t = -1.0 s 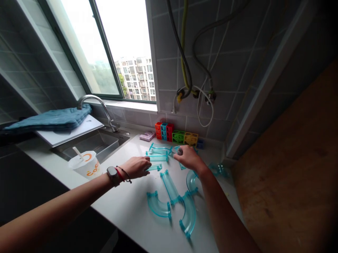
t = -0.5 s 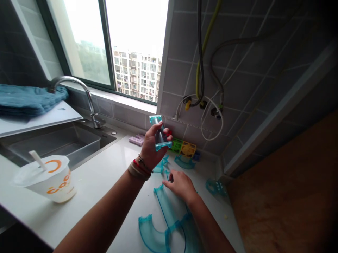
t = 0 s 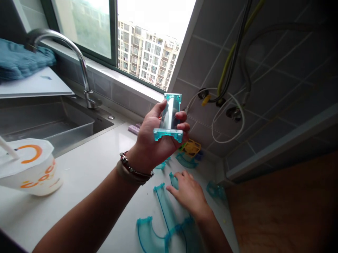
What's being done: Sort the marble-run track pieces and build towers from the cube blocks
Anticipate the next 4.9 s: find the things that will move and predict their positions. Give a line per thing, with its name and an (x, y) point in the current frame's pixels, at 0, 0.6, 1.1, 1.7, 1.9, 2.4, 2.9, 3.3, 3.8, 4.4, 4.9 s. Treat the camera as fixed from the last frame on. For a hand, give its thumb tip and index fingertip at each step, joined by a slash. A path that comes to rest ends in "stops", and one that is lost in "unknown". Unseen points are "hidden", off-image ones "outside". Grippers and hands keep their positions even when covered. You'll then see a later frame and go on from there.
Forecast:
straight teal track piece: (170, 118) (183, 127) (184, 128) (187, 130) (193, 131) (196, 155) (194, 155) (197, 152) (196, 143) (184, 136) (183, 134)
straight teal track piece: (166, 207) (172, 196) (176, 178) (185, 167) (194, 163) (199, 160) (198, 158) (202, 153) (200, 145) (191, 136) (191, 134)
curved teal track piece: (148, 238) (148, 238) (148, 238) (148, 238) (148, 238) (148, 238) (148, 238) (148, 238) (148, 238) (148, 238) (168, 187)
left hand: (168, 102)/(174, 112) (179, 107)/(184, 121) (182, 111)/(185, 123) (186, 110)/(187, 128) (196, 113)/(193, 133) (202, 160)/(190, 156) (203, 156)/(188, 154) (207, 152)/(191, 150) (205, 132)/(189, 135) (196, 122)/(197, 125) (173, 105)/(196, 120)
right hand: (169, 187)/(174, 181) (166, 196)/(174, 193) (171, 177)/(176, 182) (185, 163)/(184, 165) (198, 157)/(192, 162) (202, 156)/(196, 154) (202, 157)/(195, 151) (193, 166)/(200, 145) (193, 164)/(189, 158) (183, 167)/(183, 167) (160, 191)/(162, 189)

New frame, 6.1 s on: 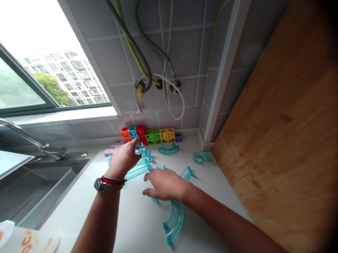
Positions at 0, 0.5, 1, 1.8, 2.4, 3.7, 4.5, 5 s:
straight teal track piece: (142, 151) (159, 153) (159, 156) stops
straight teal track piece: (145, 155) (162, 156) (159, 160) stops
curved teal track piece: (157, 196) (163, 191) (163, 191) (153, 185) (148, 144) (111, 132) (127, 140) (118, 137)
curved teal track piece: (176, 221) (176, 221) (176, 221) (176, 221) (176, 221) (154, 211) (140, 204) (140, 204)
curved teal track piece: (185, 176) (185, 176) (185, 176) (185, 176) (185, 176) hidden (144, 182) (150, 170)
left hand: (140, 153)/(141, 145) (146, 143)/(147, 142) (154, 149)/(149, 146) (164, 154)/(162, 148) (160, 144)/(157, 141) (137, 127)/(137, 134) (149, 135)/(147, 140) (139, 130)/(141, 133)
right hand: (142, 194)/(144, 181) (153, 162)/(157, 162) (158, 185)/(162, 175) (158, 191)/(160, 180) (147, 154)/(146, 158) (156, 210)/(154, 207) (140, 184)/(146, 183) (145, 163)/(149, 166)

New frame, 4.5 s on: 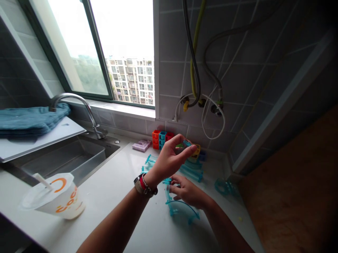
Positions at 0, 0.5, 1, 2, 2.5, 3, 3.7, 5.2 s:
curved teal track piece: (188, 147) (181, 141) (182, 146) hidden hidden (178, 149) (185, 151) (179, 146)
curved teal track piece: (183, 209) (183, 209) (183, 209) (177, 203) (187, 231) (179, 224) stops
curved teal track piece: (169, 187) (175, 177) (185, 165) (194, 163) (194, 163) (200, 160) (189, 161) (185, 151)
left hand: (198, 147)/(191, 150) (190, 139)/(187, 142) (188, 146)/(185, 143) (187, 213)/(186, 205) (197, 252)/(196, 227) (170, 131)/(181, 141) (180, 136)/(186, 144) (172, 134)/(177, 136)
right hand: (165, 187)/(168, 188) (173, 169)/(173, 173) (185, 159)/(182, 164) (198, 155)/(194, 164) (195, 156)/(193, 165) (205, 153)/(199, 162) (194, 156)/(191, 165) (197, 155)/(193, 151)

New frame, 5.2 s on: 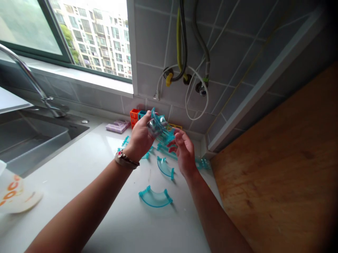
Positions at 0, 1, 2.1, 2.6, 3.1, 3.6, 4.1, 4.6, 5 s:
curved teal track piece: (157, 124) (159, 130) (183, 123) (185, 125) (185, 124) (181, 126) (178, 126) (180, 125) (178, 126)
curved teal track piece: (165, 131) (161, 137) (188, 128) (191, 129) (190, 127) (185, 129) (181, 130) stops
left hand: (151, 112)/(156, 114) (165, 123)/(172, 128) (170, 115)/(181, 143) (167, 115)/(189, 134) (181, 124)/(179, 125) (177, 125)/(175, 126) (177, 122)/(175, 124) (174, 123)/(181, 117) (177, 139)/(182, 115)
right hand: (177, 135)/(173, 131) (167, 141)/(163, 142) (189, 131)/(185, 134) (190, 131)/(187, 135) (191, 130)/(188, 133) (186, 130)/(184, 135) (183, 131)/(182, 134) (184, 131)/(183, 134) (183, 131)/(183, 138)

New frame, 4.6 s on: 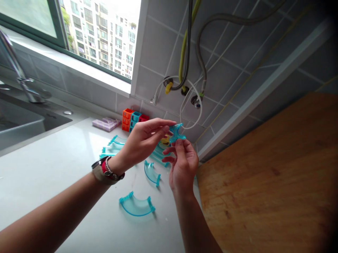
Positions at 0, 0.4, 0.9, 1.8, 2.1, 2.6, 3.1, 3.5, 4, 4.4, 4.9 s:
curved teal track piece: (175, 132) (172, 133) (168, 134) (153, 130) (134, 149) (81, 199) (112, 171) stops
curved teal track piece: (177, 136) (175, 137) (171, 138) (162, 132) (135, 156) (83, 204) (112, 175) stops
left hand: (171, 130)/(178, 124) (171, 145)/(179, 123) (171, 143)/(175, 126) (160, 125)/(156, 110) (122, 159)/(120, 145) (80, 205)/(77, 190) (104, 182)/(95, 172) (70, 174)/(78, 175) (69, 179)/(66, 200) (96, 196)/(80, 214) (112, 220)/(109, 222)
right hand: (179, 138)/(176, 141) (178, 139)/(177, 144) (175, 141)/(174, 149) (167, 144)/(173, 131) (142, 160)/(143, 148) (74, 233)/(71, 210) outside outside outside (100, 241)/(101, 245) (151, 193)/(153, 194)

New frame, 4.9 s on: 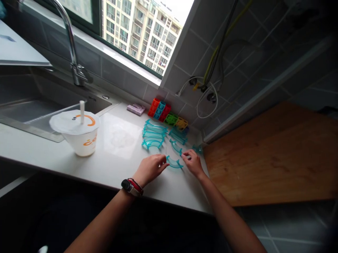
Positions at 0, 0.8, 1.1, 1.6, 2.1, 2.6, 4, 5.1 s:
curved teal track piece: (174, 164) (173, 165) (174, 165) (173, 164) (172, 167) (165, 170) (172, 156) (169, 150)
curved teal track piece: (176, 148) (176, 148) (176, 148) (176, 148) (175, 147) (174, 147) (181, 158) (179, 154)
left hand: (169, 163)/(165, 165) (166, 157)/(162, 161) (175, 164)/(173, 164) (175, 163)/(173, 168) (171, 164)/(168, 171) (167, 158)/(161, 165) (184, 148)/(182, 148) (179, 140)/(176, 140)
right hand: (183, 155)/(182, 156) (175, 169)/(174, 159) (180, 155)/(178, 153) (177, 155)/(175, 153) (178, 155)/(175, 152) (177, 155)/(174, 152) (189, 155)/(185, 152) (188, 156)/(185, 150)

